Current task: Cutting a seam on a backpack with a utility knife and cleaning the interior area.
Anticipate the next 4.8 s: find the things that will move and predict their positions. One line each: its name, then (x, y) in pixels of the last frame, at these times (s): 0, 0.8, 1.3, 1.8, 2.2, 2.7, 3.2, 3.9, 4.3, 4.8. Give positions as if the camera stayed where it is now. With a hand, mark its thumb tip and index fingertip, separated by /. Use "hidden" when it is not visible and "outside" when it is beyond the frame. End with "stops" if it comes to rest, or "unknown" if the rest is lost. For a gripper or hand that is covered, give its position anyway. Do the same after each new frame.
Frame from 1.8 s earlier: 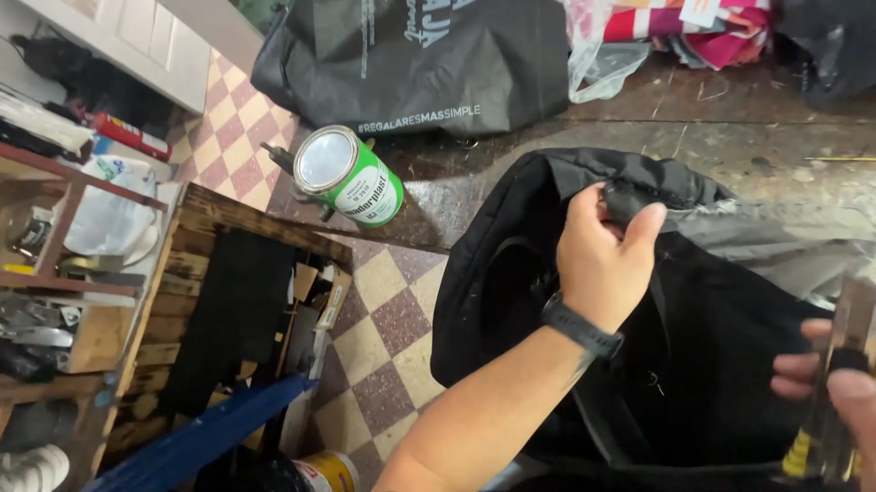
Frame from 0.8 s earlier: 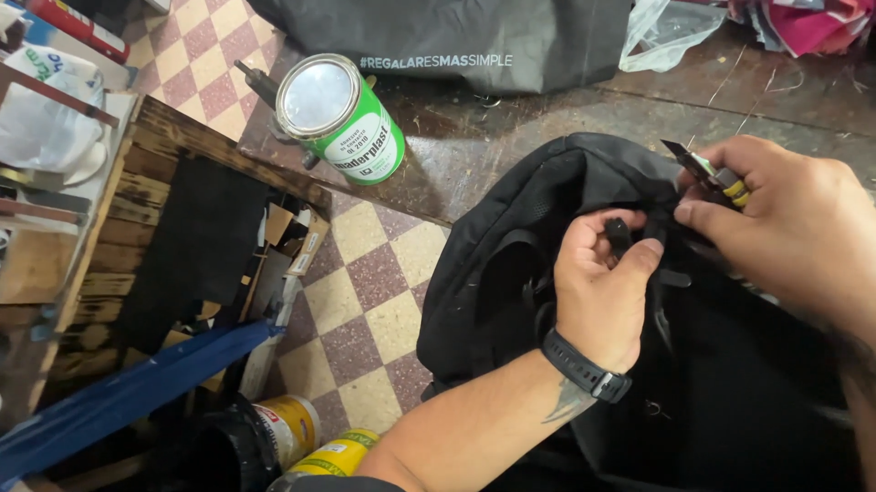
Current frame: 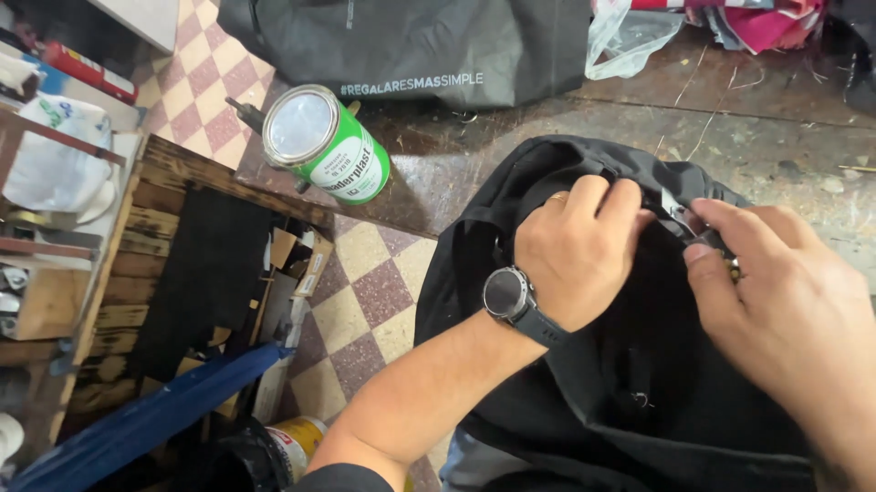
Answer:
black backpack: (637, 321) (676, 326) (661, 325) (658, 315) (654, 318) (648, 325) (663, 338) (674, 344) (652, 324) (654, 329)
gray and yellow utility knife: (705, 235) (758, 223) (767, 227) (763, 274) (729, 233) (750, 233) (826, 237) (800, 227) stops
black zipper strip: (633, 278) (682, 296) (682, 296) (682, 296) (682, 281) (713, 265) (783, 270) (779, 276) (771, 264) (782, 270)
left hand: (642, 202)/(615, 215) (613, 181)/(621, 189) (636, 192)/(622, 192) (644, 175)/(635, 179) (619, 192)/(627, 190) (638, 202)/(630, 203) (673, 218)/(656, 215) (662, 205)/(644, 202) (675, 243)/(667, 239) (653, 242)/(645, 247)
right hand: (701, 250)/(704, 200) (751, 231)/(763, 184) (756, 242)/(772, 189) (796, 230)/(756, 197) (678, 240)/(702, 231) (696, 245)/(716, 233) (757, 244)/(783, 216) (765, 253)/(746, 224) (753, 245)/(756, 211) (764, 248)/(751, 211)

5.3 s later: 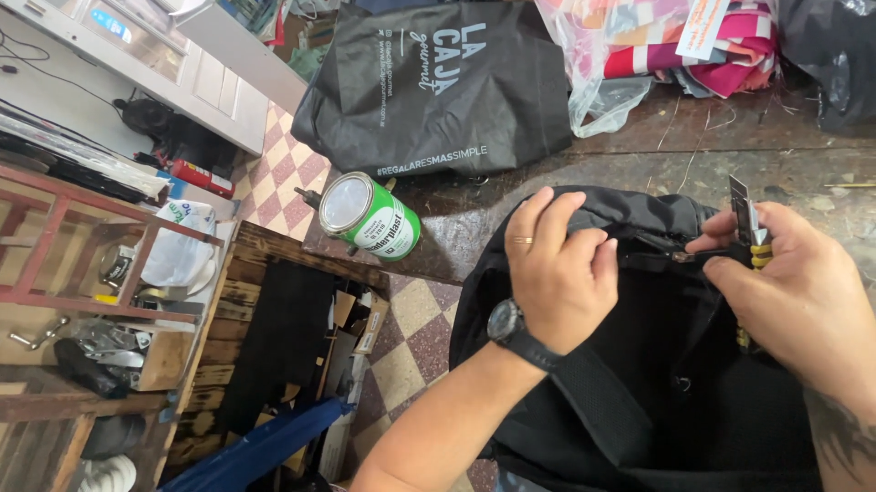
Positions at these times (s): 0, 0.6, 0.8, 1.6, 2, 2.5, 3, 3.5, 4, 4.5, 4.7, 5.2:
gray and yellow utility knife: (753, 243) (742, 244) (726, 246) (676, 256) (667, 282) (660, 271) (647, 270) (666, 276) (673, 280) (661, 274) (662, 271) (655, 268)
black zipper strip: (712, 273) (699, 268) (695, 269) (644, 262) hidden hidden hidden hidden hidden hidden hidden hidden
left hand: (607, 236)/(601, 241) (627, 233)/(618, 239) (607, 238)/(608, 246) (600, 229)/(605, 244) (599, 229)/(602, 242) (600, 232)/(599, 245) (595, 239)/(604, 248) stops
right hand: (725, 265)/(709, 238) (716, 262)/(706, 234) (707, 268)/(697, 241) (670, 270)/(681, 239) (648, 282)/(649, 244) (645, 275)/(643, 240) (640, 269)/(640, 249) (653, 286)/(657, 257) (659, 285)/(660, 256) (656, 281)/(654, 256) (653, 275)/(653, 252) (649, 269)/(651, 244)

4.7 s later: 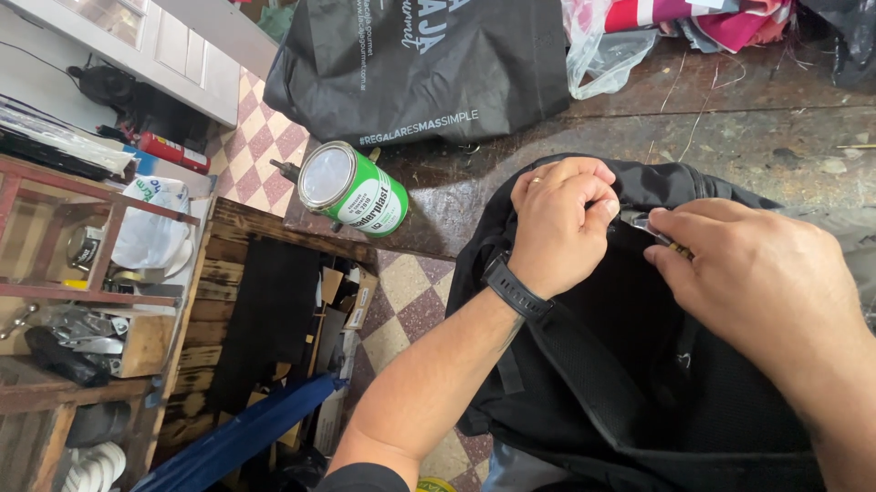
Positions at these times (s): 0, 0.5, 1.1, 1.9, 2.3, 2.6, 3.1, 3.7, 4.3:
gray and yellow utility knife: (671, 243) (663, 240) (679, 259) (667, 282) (682, 252) (671, 248) (665, 240) (654, 238) (688, 264)
right hand: (661, 248)/(661, 223) (657, 241)/(660, 215) (670, 270)/(670, 239) (662, 303)/(649, 274) (666, 264)/(668, 237) (657, 261)/(660, 230) (658, 245)/(662, 215) (650, 248)/(657, 217) (671, 277)/(696, 242)

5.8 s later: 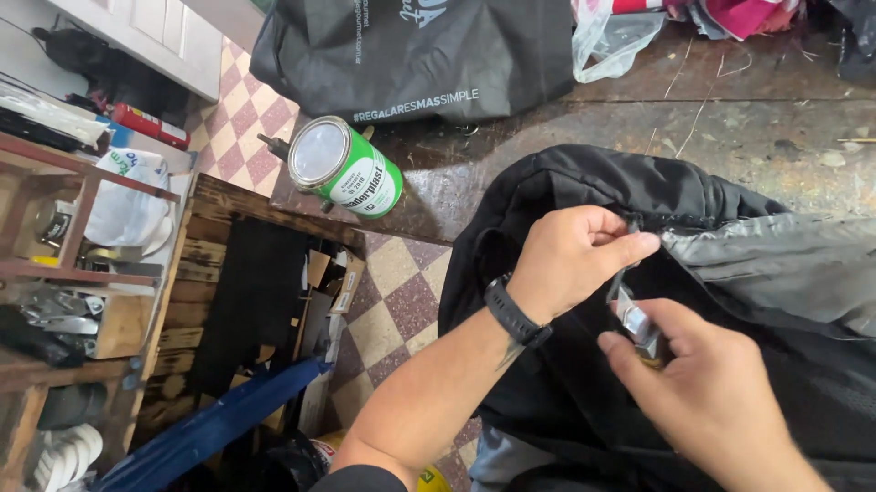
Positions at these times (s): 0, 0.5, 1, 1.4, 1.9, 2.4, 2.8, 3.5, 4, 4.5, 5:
black backpack: (650, 321) (661, 325) (643, 323) (635, 320) (631, 320) (632, 323) (631, 327) (631, 327) (630, 328) (630, 327) (626, 319)
gray and yellow utility knife: (643, 335) (679, 215) (680, 177) (739, 194) (630, 260) (630, 249) (632, 244) (637, 242) (635, 233) (643, 245) (648, 237)
black zipper strip: (623, 273) (620, 237) (616, 201) (555, 216) (551, 224) (552, 229) (551, 233) (547, 232) (548, 231) (547, 233) (557, 215)
left hand: (654, 243)/(635, 258) (588, 222)/(591, 236) (601, 197)/(599, 198) (581, 195)/(584, 204) (581, 194)/(582, 203) (583, 196)/(583, 206) (579, 197)/(582, 207) (576, 181)/(592, 188) (579, 172)/(596, 182) (580, 189)/(578, 204) (579, 207)/(585, 212)
right hand: (613, 346)/(617, 322) (654, 231)/(674, 182) (653, 195)/(653, 184) (706, 225)/(758, 153) (620, 264)/(625, 223) (626, 257)/(628, 220) (630, 253)/(631, 219) (640, 254)/(639, 217) (639, 244)/(638, 208) (636, 246)/(630, 209) (646, 240)/(638, 207)

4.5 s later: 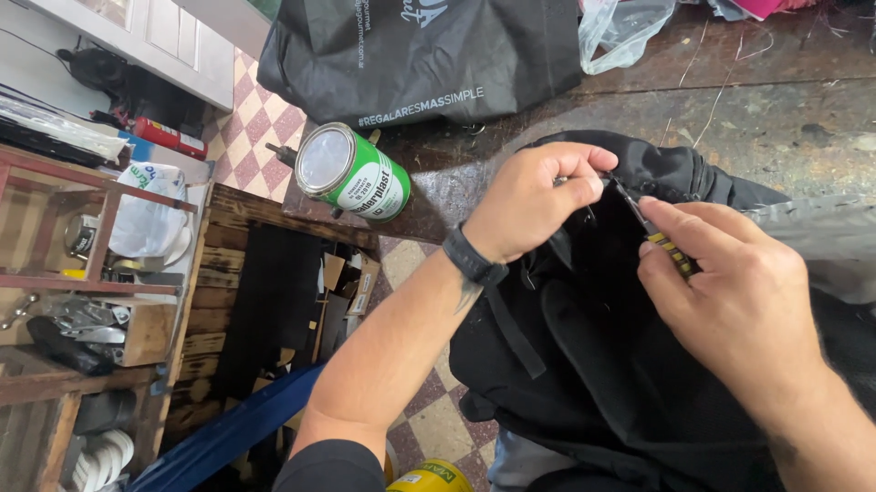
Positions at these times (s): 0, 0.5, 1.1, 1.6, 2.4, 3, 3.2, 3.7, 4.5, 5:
black backpack: (650, 328) (645, 319) (641, 322) (641, 323) (638, 319) (643, 322) (641, 324) (643, 327) (665, 386) (665, 386)
gray and yellow utility knife: (662, 242) (664, 233) (666, 250) (672, 235) (673, 232) (626, 279) (608, 274) (581, 288) (568, 306) (669, 394)
black zipper strip: (561, 232) (572, 214) (569, 211) (569, 210) (567, 209) (550, 221) (549, 219) (549, 221) (501, 259) (636, 233)
left hand: (595, 185)/(593, 201) (594, 204)/(600, 209) (588, 205)/(590, 214) (589, 206)/(593, 213) (588, 205)/(585, 223) (566, 216)/(567, 222) (564, 217)/(567, 222) (561, 215)/(565, 216) (464, 189)/(472, 199) (579, 138)/(593, 73)
right hand: (656, 243)/(647, 205) (666, 237)/(657, 202) (671, 248)/(646, 219) (671, 237)/(654, 202) (683, 226)/(663, 201) (630, 289)/(638, 243) (610, 282)/(618, 236) (592, 271)/(594, 225) (587, 309)/(583, 269) (622, 361)/(656, 323)

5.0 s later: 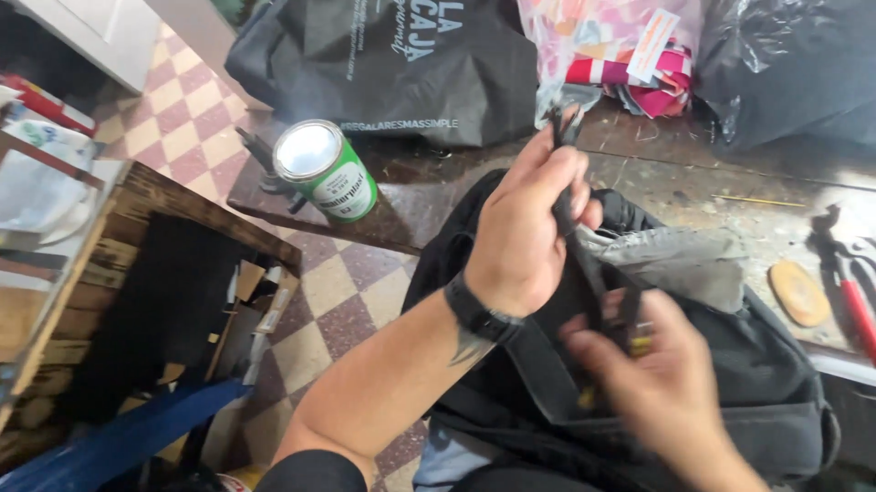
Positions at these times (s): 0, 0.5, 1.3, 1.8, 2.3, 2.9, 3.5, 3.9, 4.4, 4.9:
black backpack: (623, 335) (623, 335) (612, 317) (613, 356) (626, 366) (612, 352) (610, 341) (604, 341) (601, 336) (617, 341)
gray and yellow utility knife: (627, 335) (826, 220) (782, 239) stops
black zipper strip: (582, 246) (700, 185) (680, 191) stops
left hand: (575, 155)/(587, 115) (638, 153)/(648, 91) (569, 265)/(571, 265) (592, 209)/(577, 216) (585, 211)/(590, 205) (570, 266)/(572, 279) (610, 266)/(604, 260) (567, 265)/(581, 274) (609, 296)/(624, 307) (636, 306)/(636, 314)
right hand: (574, 337)/(597, 309) (809, 178)/(802, 189) (678, 339)/(663, 315) (727, 295)/(716, 265) (713, 297)/(710, 283) (719, 277)/(717, 279) (692, 291)/(689, 302) (756, 285)/(743, 288) (819, 320)/(825, 331) (864, 353)/(844, 363)

